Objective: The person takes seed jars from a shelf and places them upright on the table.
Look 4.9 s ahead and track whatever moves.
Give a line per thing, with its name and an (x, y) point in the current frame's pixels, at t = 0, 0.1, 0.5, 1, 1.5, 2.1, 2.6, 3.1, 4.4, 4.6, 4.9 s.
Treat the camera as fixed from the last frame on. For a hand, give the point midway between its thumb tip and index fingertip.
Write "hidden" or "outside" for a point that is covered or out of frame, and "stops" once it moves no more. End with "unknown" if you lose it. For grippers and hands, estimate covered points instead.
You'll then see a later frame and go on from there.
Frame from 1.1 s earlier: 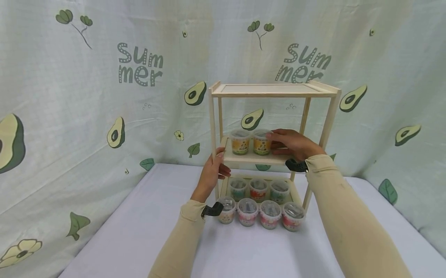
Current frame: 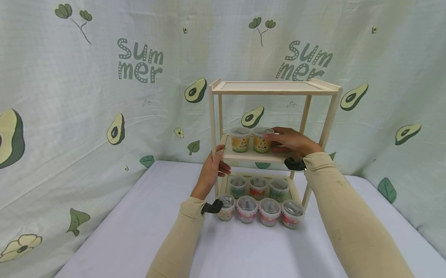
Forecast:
seed jar with yellow label: (262, 140) (262, 140) (263, 140) (266, 139) (269, 138) (284, 138) (291, 145) (304, 164) (321, 191) (323, 194) (322, 197)
right hand: (266, 133) (266, 134) (267, 133) (271, 130) (274, 130) (291, 131) (298, 138) (313, 157) (328, 184) (329, 186) (329, 190)

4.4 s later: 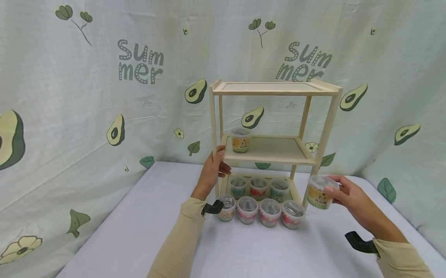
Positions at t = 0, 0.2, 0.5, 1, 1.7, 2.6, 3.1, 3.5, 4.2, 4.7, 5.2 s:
seed jar with yellow label: (321, 192) (324, 194) (323, 197) (325, 202) (322, 208) (320, 217) (319, 217) (321, 218) (318, 221) stops
right hand: (328, 184) (330, 186) (329, 190) (331, 195) (329, 203) (325, 213) (324, 213) (324, 211) (337, 196) (332, 191) (321, 185)

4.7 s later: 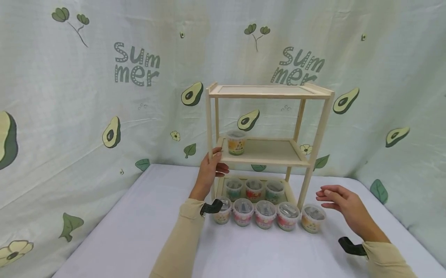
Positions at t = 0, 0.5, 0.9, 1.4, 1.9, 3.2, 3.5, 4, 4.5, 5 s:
right hand: (326, 192) (315, 186) (311, 178) (301, 163) (282, 145) (249, 130) (242, 129) (240, 132) stops

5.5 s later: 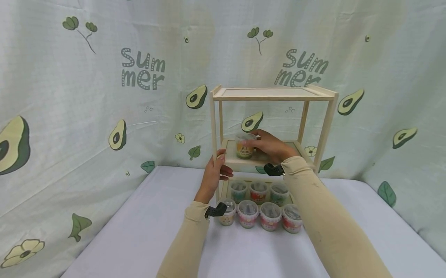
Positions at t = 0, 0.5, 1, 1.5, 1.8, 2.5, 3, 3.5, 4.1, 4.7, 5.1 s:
seed jar with yellow label: (245, 146) (246, 147) (249, 143) (254, 144) (254, 146) (258, 150) (260, 158) (260, 171) (259, 181) (251, 193) (246, 204)
right hand: (247, 137) (248, 137) (253, 134) (257, 135) (259, 136) (264, 141) (265, 150) (264, 164) (262, 173) (254, 186) (249, 196)

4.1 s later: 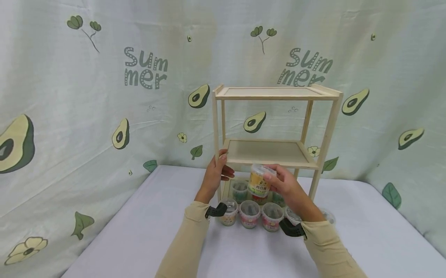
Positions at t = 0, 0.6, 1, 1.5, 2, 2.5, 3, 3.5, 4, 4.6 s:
seed jar with yellow label: (261, 181) (254, 193) (248, 204) (244, 209) (239, 215) (234, 226) (229, 232) stops
right hand: (265, 173) (257, 186) (251, 196) (245, 203) (239, 212) (234, 222) (229, 227) stops

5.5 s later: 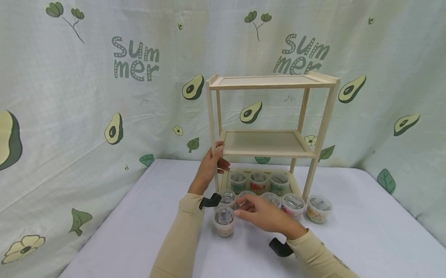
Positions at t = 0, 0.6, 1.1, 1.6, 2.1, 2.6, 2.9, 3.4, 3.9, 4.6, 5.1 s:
seed jar with teal label: (279, 183) (279, 183) (279, 183) (279, 183) (279, 186) (278, 185) (279, 186) (280, 180) (283, 175) (270, 180) (263, 192)
right hand: (238, 210) (274, 178) (281, 170) (280, 169) (282, 175) (283, 181) (283, 183) (283, 175) (285, 166) (272, 172) (264, 184)

